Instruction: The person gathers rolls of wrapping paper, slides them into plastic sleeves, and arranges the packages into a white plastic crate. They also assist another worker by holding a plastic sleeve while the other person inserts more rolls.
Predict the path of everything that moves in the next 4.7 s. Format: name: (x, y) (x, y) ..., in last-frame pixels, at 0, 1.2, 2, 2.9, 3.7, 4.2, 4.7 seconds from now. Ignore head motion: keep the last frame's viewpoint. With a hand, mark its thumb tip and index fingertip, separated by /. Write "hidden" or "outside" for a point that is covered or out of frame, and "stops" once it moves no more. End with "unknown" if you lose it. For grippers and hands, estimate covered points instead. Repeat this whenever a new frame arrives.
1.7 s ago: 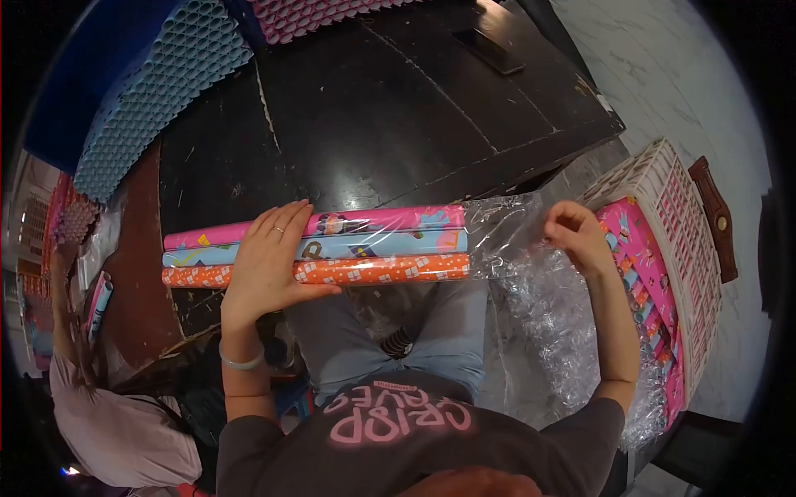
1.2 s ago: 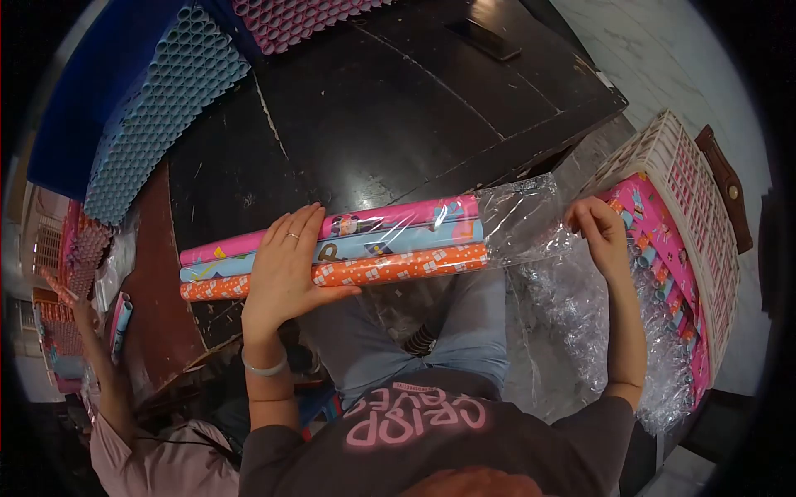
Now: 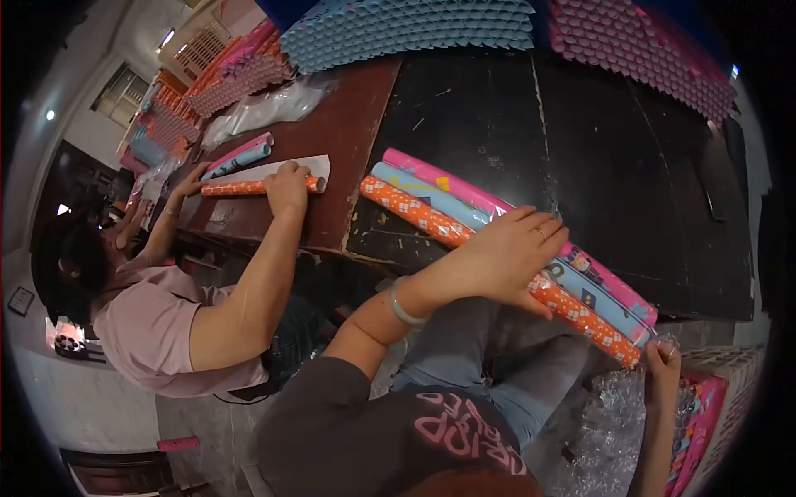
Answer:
sleeved bundle of three wrapping paper rolls: (516, 251) (547, 298) (598, 441) outside outside outside outside
left hand: (546, 311)/(561, 229) (530, 339)/(572, 267) (625, 433)/(638, 419) outside (688, 472)/(691, 472) stops
right hand: (648, 347)/(644, 348) (617, 388)/(592, 396) outside outside outside outside/(655, 491) outside/(654, 490)

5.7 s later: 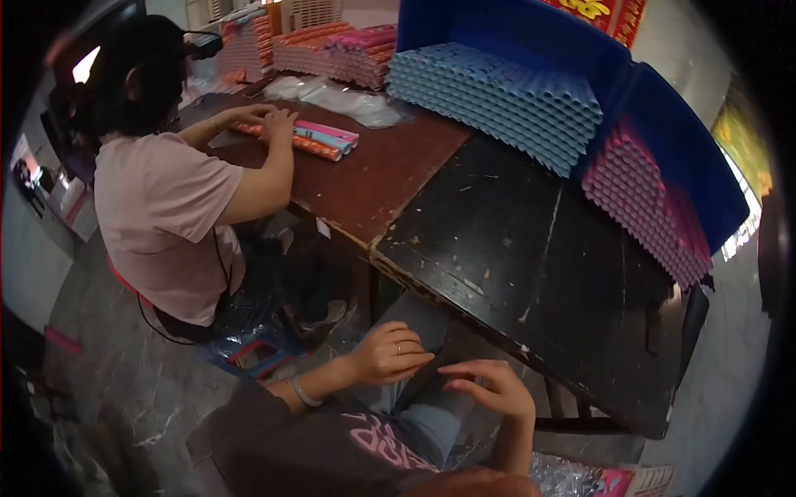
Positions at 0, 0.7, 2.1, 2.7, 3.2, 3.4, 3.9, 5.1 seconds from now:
left hand: (421, 362)/(430, 353) (372, 199)/(369, 181) (380, 206)/(375, 200) stops
right hand: (455, 384)/(447, 369) (370, 158)/(367, 141) (377, 170)/(377, 151) (376, 170)/(378, 151) (376, 171)/(377, 153) (376, 171)/(376, 153) (374, 167)/(374, 153) (368, 167)/(368, 150)

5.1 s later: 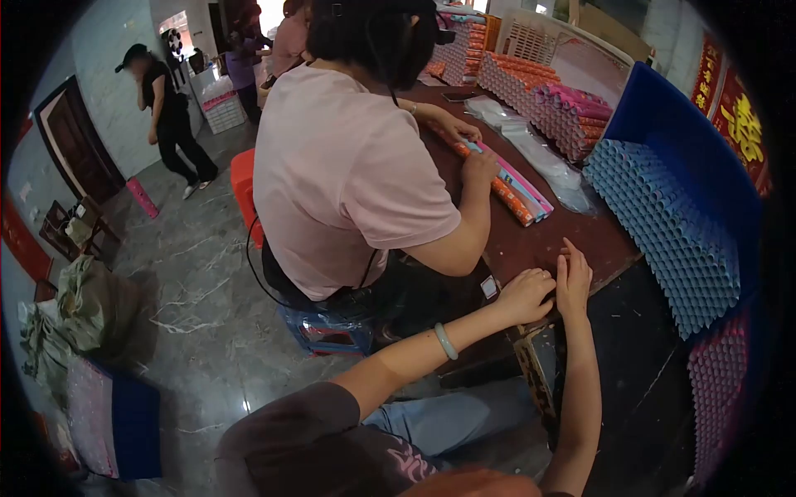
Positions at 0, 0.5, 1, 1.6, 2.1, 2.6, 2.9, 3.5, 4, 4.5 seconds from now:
bundle of pink, blue and orange wrapping paper rolls: (491, 171) (501, 171) (497, 162) (545, 198) (597, 292) (615, 353) (615, 372) (600, 367) (584, 340) (582, 333)
left hand: (550, 302)/(550, 289) (550, 304)/(550, 292) (550, 308)/(557, 292) (552, 301)/(552, 292) (557, 315)/(567, 294) (580, 372)/(607, 332) (580, 381)/(617, 343) (569, 349)/(585, 320) (555, 317)/(572, 296) (552, 314)/(568, 290)
right hand: (562, 257)/(566, 239) (515, 221)/(544, 182) (507, 203)/(533, 176) (570, 257)/(589, 245) (588, 357)/(614, 346) (593, 410)/(624, 391) (596, 440)/(628, 419) (599, 437)/(629, 413) (594, 416)/(625, 390) (593, 410)/(624, 383)

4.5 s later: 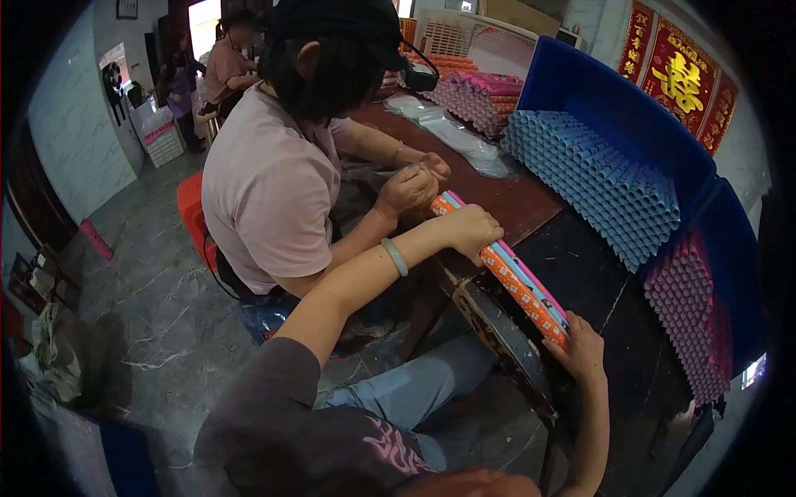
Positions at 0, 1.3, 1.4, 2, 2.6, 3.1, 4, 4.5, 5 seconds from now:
bundle of pink, blue and orange wrapping paper rolls: (502, 263) (505, 261) (506, 259) (510, 268) (567, 352) (566, 351) (548, 343) (546, 355) (535, 333)
clear plastic sleeve: (379, 178) (379, 178) (379, 178) (379, 178) (503, 265) (534, 278) (557, 308) (565, 326) (578, 333)
left hand: (480, 263)/(489, 238) (480, 259)/(492, 234) (481, 260)/(492, 235) (486, 268)/(498, 243) (549, 369)/(568, 327) (533, 336)/(558, 317) (543, 381)/(579, 349) (545, 381)/(566, 349) (560, 408)/(587, 379)
right hand: (548, 343)/(572, 312) (548, 343)/(573, 312) (549, 344)/(574, 312) (554, 350)/(578, 319) (591, 432)/(617, 400) (592, 429)/(618, 398) (575, 424)/(603, 393) (632, 453)/(628, 427) (609, 434)/(615, 407)

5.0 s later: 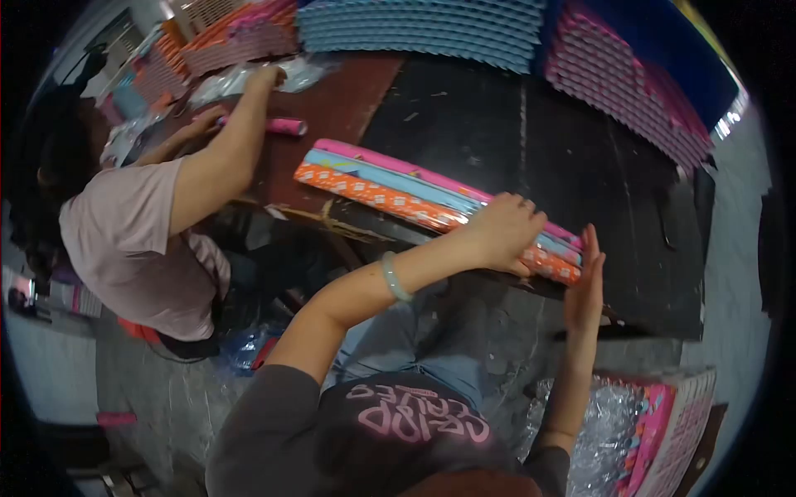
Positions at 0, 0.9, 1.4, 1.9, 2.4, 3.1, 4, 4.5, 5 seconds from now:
bundle of pink, blue and orange wrapping paper rolls: (442, 205) (463, 214) (467, 216) (458, 211) (441, 208) (439, 210) (451, 214) stops
clear plastic sleeve: (442, 205) (534, 230) (546, 232) (518, 211) (434, 194) (428, 196) (473, 201) (457, 201) (460, 199)
left hand: (524, 269)/(536, 220) (527, 278)/(541, 199) (529, 283)/(541, 212) (480, 256)/(488, 174) (472, 255)/(475, 186) (471, 255)/(474, 187) (477, 252)/(480, 183) stops
right hand: (607, 261)/(594, 230) (643, 300)/(641, 304) (649, 290)/(640, 284) (622, 283)/(610, 269) (593, 257)/(591, 261) (591, 258)/(588, 263) (584, 272)/(579, 277) (588, 273)/(585, 278) (586, 266)/(587, 275)

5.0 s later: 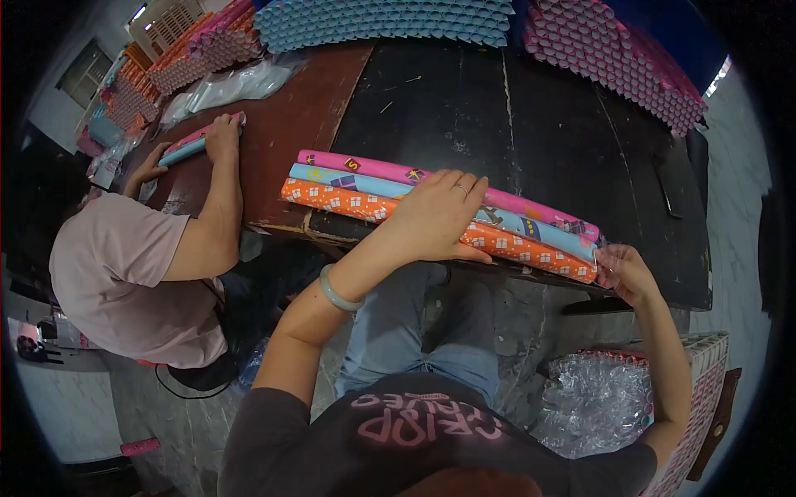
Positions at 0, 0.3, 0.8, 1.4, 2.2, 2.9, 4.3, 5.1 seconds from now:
right hand: (596, 253)/(598, 261) (599, 276)/(598, 274) (595, 267)/(598, 279) (591, 277)/(591, 284) (594, 292)/(591, 287) (587, 278)/(589, 288) (599, 274)/(602, 279) (612, 295)/(608, 275)

